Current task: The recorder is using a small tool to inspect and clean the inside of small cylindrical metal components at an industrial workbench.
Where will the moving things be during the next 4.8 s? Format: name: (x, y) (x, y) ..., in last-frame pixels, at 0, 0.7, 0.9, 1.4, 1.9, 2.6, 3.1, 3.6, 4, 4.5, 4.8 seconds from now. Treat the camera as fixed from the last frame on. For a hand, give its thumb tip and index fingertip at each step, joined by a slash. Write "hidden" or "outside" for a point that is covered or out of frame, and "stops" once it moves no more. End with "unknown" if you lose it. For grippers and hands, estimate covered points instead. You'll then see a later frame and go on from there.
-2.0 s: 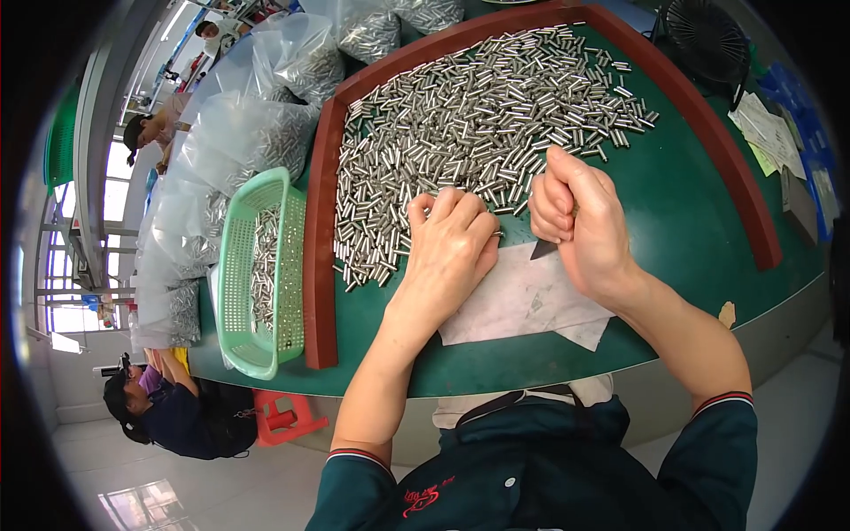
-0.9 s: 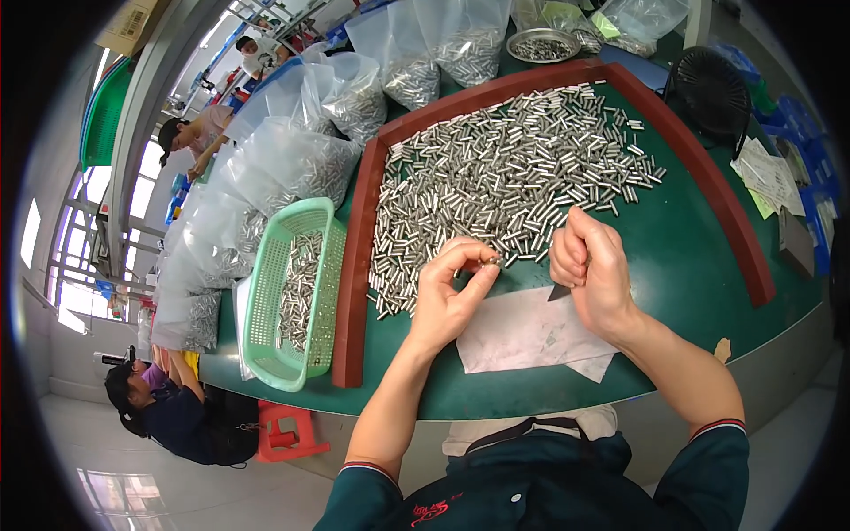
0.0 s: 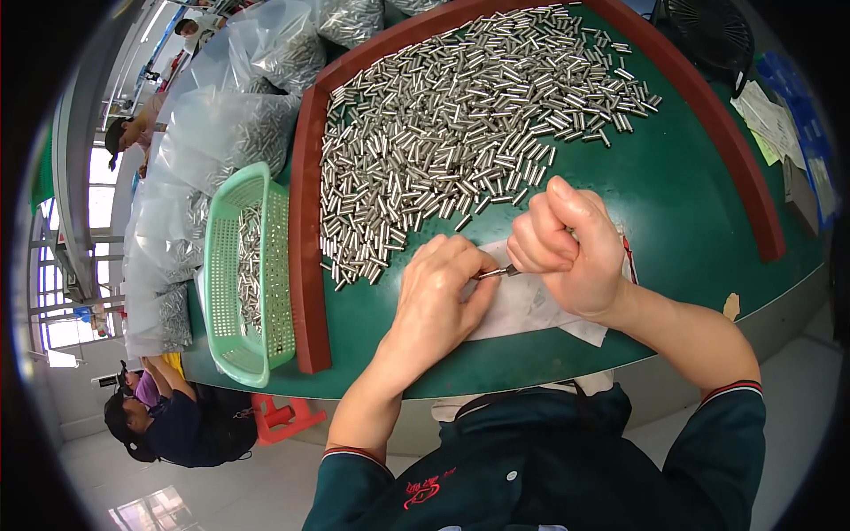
right hand: (552, 172)/(573, 250) (555, 177)/(575, 253) (551, 185)/(570, 260) (551, 184)/(574, 257) (549, 182)/(574, 253) (555, 179)/(580, 251) (551, 185)/(580, 255) (550, 191)/(578, 258) (552, 191)/(576, 260) (554, 184)/(579, 255) (543, 202)/(571, 268)

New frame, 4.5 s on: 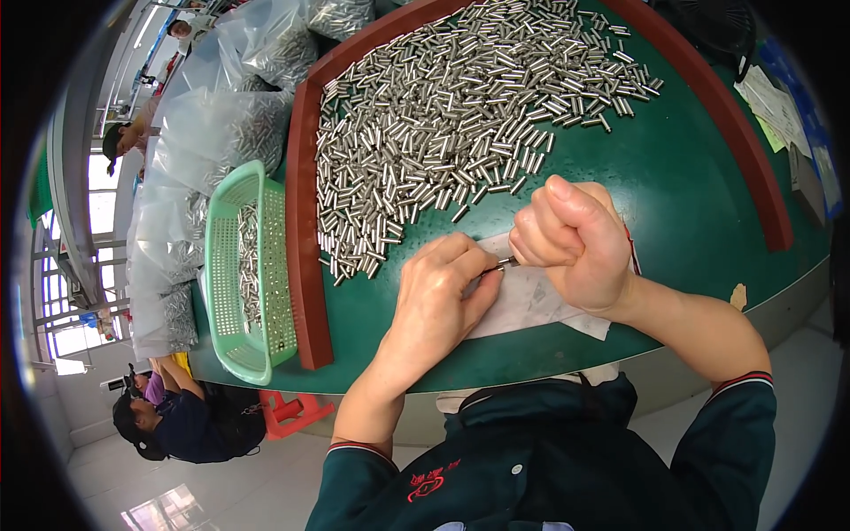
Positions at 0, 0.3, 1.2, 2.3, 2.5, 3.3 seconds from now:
small bunch of silver metal tubes: (495, 267) (495, 266) (457, 233) (445, 213) (422, 222) hidden
left hand: (488, 279)/(486, 270) (490, 278)/(486, 272) (460, 239)/(457, 228) (428, 211)/(458, 203) (397, 201)/(431, 215) (470, 228)/(458, 226)
right hand: (551, 172)/(579, 246) (540, 191)/(572, 260) (542, 178)/(572, 239) unknown

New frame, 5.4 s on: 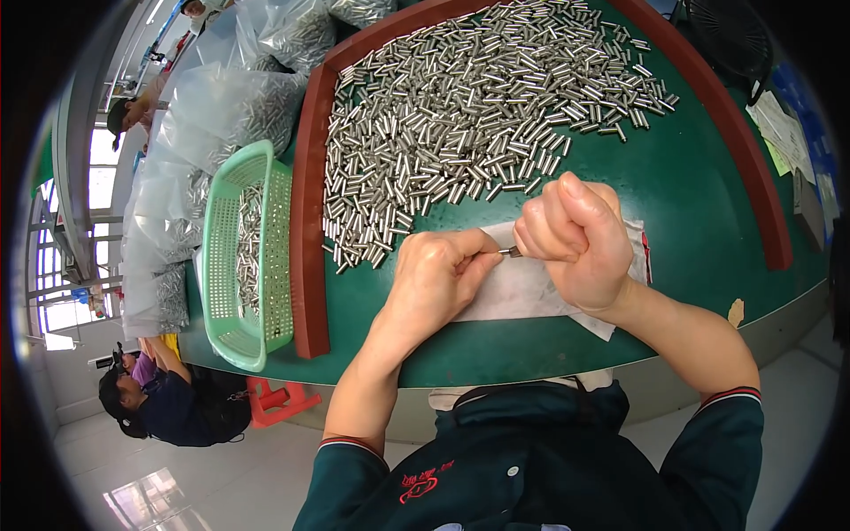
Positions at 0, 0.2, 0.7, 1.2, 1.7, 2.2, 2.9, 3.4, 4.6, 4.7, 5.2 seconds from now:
small dark metal scraper blade: hidden (513, 252) (527, 247) (541, 242) (537, 241) (537, 241) (538, 240) (538, 238) (524, 254) (524, 255) (515, 255)
small silver metal tube: (503, 252) (503, 252) (501, 249) (477, 226) (428, 226) hidden hidden hidden hidden hidden hidden
small silver metal tube: hidden hidden hidden hidden hidden (479, 189) (515, 235) (508, 249) stops
left hand: (489, 259)/(484, 255) (489, 259)/(484, 257) (490, 256)/(484, 255) (471, 235)/(470, 234) (416, 196)/(442, 205) (470, 201)/(464, 192) (501, 236)/(500, 228) (512, 257)/(487, 253) (494, 263)/(489, 260) stops

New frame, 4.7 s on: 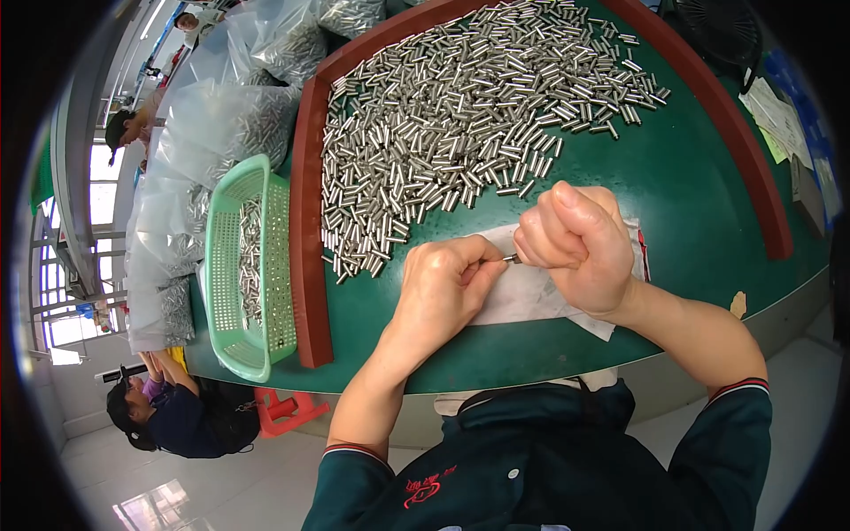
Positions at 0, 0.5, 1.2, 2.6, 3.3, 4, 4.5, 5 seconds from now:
small silver metal tube: (507, 259) (505, 259) (463, 228) hidden hidden hidden hidden hidden
small silver metal tube: hidden hidden hidden (504, 267) (502, 261) (504, 260) (504, 259) (459, 225)
left hand: (491, 267)/(486, 265) (494, 266)/(486, 266) (454, 232)/(459, 230) (493, 275)/(497, 260) (488, 269)/(483, 262) (488, 270)/(483, 265) (488, 269)/(481, 267) (445, 229)/(451, 228)
right hand: (553, 180)/(582, 251) (539, 204)/(571, 266) (556, 182)/(583, 244) (565, 168)/(593, 234) (549, 178)/(582, 244) (550, 179)/(579, 246) (543, 189)/(576, 252) (547, 189)/(583, 245)

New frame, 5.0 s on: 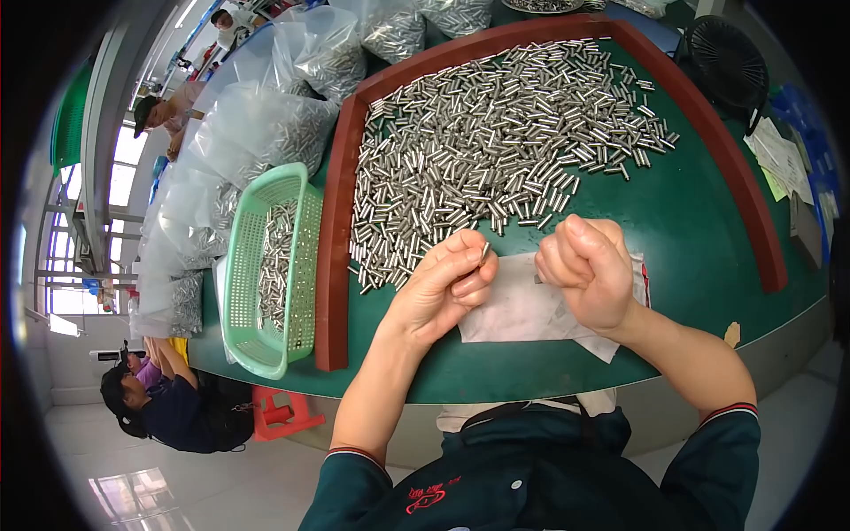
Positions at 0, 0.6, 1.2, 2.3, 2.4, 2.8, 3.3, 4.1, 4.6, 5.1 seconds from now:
small silver metal tube: hidden (470, 227) (524, 286) (520, 285) (520, 285) (518, 285) (482, 247) hidden hidden hidden
small silver metal tube: hidden hidden hidden hidden hidden hidden hidden (461, 227) (522, 277) (520, 277)
left hand: (472, 250)/(477, 250) (464, 233)/(457, 235) (511, 289)/(513, 276) (508, 290)/(500, 288) (508, 291)/(499, 288) (508, 290)/(498, 287) (470, 244)/(487, 237) (453, 236)/(447, 230) (506, 283)/(501, 278) (505, 283)/(505, 275)
right hand: (565, 221)/(592, 272) (567, 215)/(593, 267) (568, 211)/(592, 268) (570, 216)/(588, 279) (570, 219)/(587, 281) (548, 238)/(573, 288) (574, 213)/(595, 267) unknown

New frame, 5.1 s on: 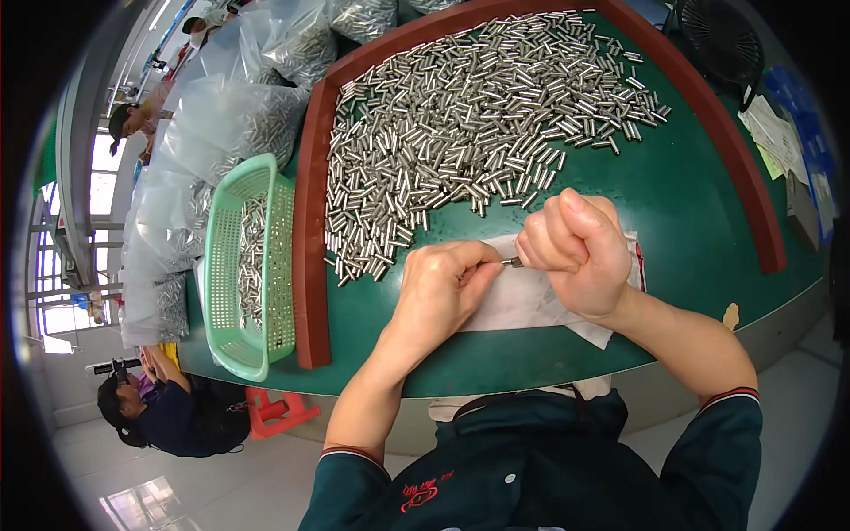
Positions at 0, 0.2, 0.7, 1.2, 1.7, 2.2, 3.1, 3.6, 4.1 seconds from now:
small silver metal tube: (506, 262) (506, 262) (504, 262) (468, 231) (453, 221) hidden hidden hidden hidden
small silver metal tube: hidden hidden hidden hidden hidden (411, 220) (507, 264) stops
left hand: (490, 268)/(489, 260) (491, 267)/(488, 260) (492, 267)/(487, 264) (455, 232)/(459, 238) (437, 216)/(464, 217) (417, 219)/(414, 219) (496, 272)/(487, 265) stops
right hand: (564, 188)/(583, 255) (560, 189)/(582, 256) (555, 192)/(580, 257) (552, 201)/(580, 254) (553, 194)/(582, 250) stops

